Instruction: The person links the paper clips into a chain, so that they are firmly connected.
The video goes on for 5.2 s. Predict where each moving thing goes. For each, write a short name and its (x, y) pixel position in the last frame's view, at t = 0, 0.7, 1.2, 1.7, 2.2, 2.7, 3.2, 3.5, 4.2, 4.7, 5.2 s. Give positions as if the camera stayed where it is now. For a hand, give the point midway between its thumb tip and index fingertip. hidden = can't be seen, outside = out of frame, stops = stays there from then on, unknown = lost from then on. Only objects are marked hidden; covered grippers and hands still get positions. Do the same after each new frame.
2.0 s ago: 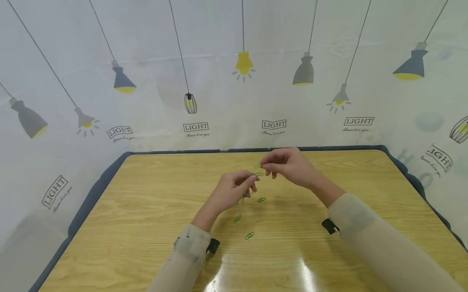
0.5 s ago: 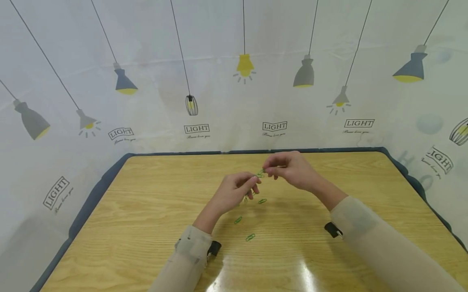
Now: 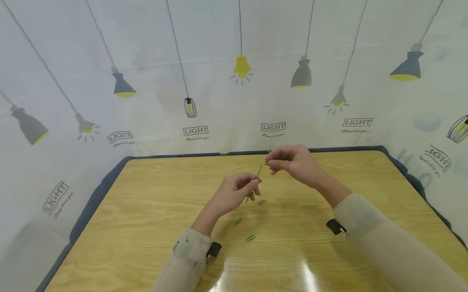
green paper clip chain: (249, 195) (251, 192) (244, 195) (237, 198) (232, 200) (227, 202) (229, 204) (228, 206) (227, 210) stops
green paper clip: (265, 163) (262, 163) (261, 166) (256, 170) (250, 173) (246, 178) (248, 179) (245, 180) (241, 190) stops
green paper clip: (261, 202) (261, 202) (261, 202) (261, 202) (261, 202) (262, 203) (262, 203) (262, 203) (262, 181) (251, 184) (248, 186)
left hand: (259, 180) (263, 169) (259, 172) (254, 173) (248, 175) (245, 179) (246, 180) (245, 181) (241, 190) stops
right hand: (267, 162) (265, 161) (263, 165) (261, 176) (261, 193) (261, 199) (261, 199) (263, 199) (259, 180) (252, 180) (249, 182)

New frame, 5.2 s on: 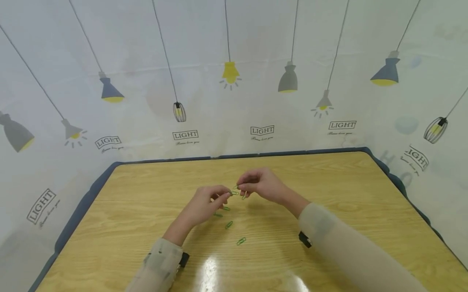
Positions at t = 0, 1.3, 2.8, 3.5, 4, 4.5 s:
green paper clip: (241, 241) (241, 241) (240, 242) (242, 211) (245, 176) (242, 179)
right hand: (239, 185) (241, 185) (242, 234) (243, 209) (247, 176) (243, 176)

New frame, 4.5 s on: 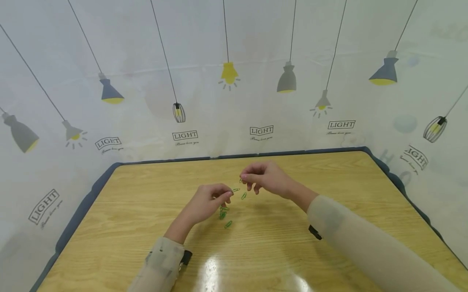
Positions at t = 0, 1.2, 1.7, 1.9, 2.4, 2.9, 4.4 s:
green paper clip: (241, 179) (236, 182) (234, 186) (234, 188) (236, 187) (231, 186) (230, 187)
right hand: (242, 176) (238, 180) (236, 183) (235, 185) (238, 183) (234, 182) (239, 181)

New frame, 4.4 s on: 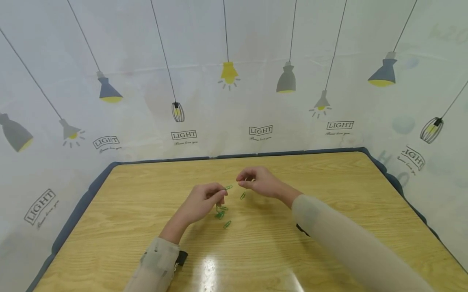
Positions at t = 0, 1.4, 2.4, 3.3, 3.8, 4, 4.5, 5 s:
green paper clip: (243, 195) (245, 195) (231, 180) (231, 187) (231, 182) (230, 180) (226, 184) (224, 187)
right hand: (238, 181) (247, 191) (233, 176) (233, 183) (233, 179) (232, 178) (229, 182) (227, 184)

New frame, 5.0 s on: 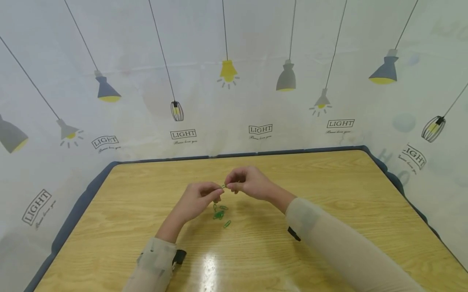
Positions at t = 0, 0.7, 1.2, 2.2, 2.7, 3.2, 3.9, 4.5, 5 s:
green paper clip: (223, 208) (223, 208) (223, 208) (231, 200) (241, 169) (230, 173) (221, 180) (223, 181) (226, 177)
right hand: (227, 184) (228, 188) (226, 201) (233, 196) (239, 168) (232, 170) (224, 176) (225, 178) (228, 174)

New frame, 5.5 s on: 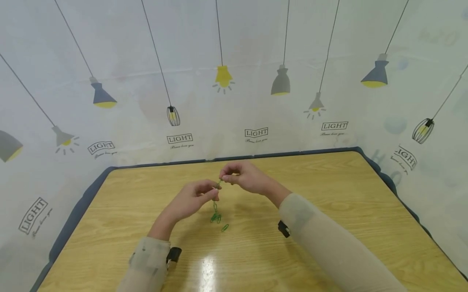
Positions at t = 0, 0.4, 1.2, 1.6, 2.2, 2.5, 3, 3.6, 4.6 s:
green paper clip: (224, 227) (224, 227) (224, 227) (224, 227) (226, 231) (225, 230) (229, 217) (229, 170) (220, 178)
left hand: (221, 188) (218, 182) (216, 180) (217, 180) (217, 183) (216, 183) (218, 182) (222, 184) (221, 186)
right hand: (222, 177) (220, 173) (223, 198) (227, 217) (229, 224) (229, 224) (232, 209) (230, 169) (221, 175)

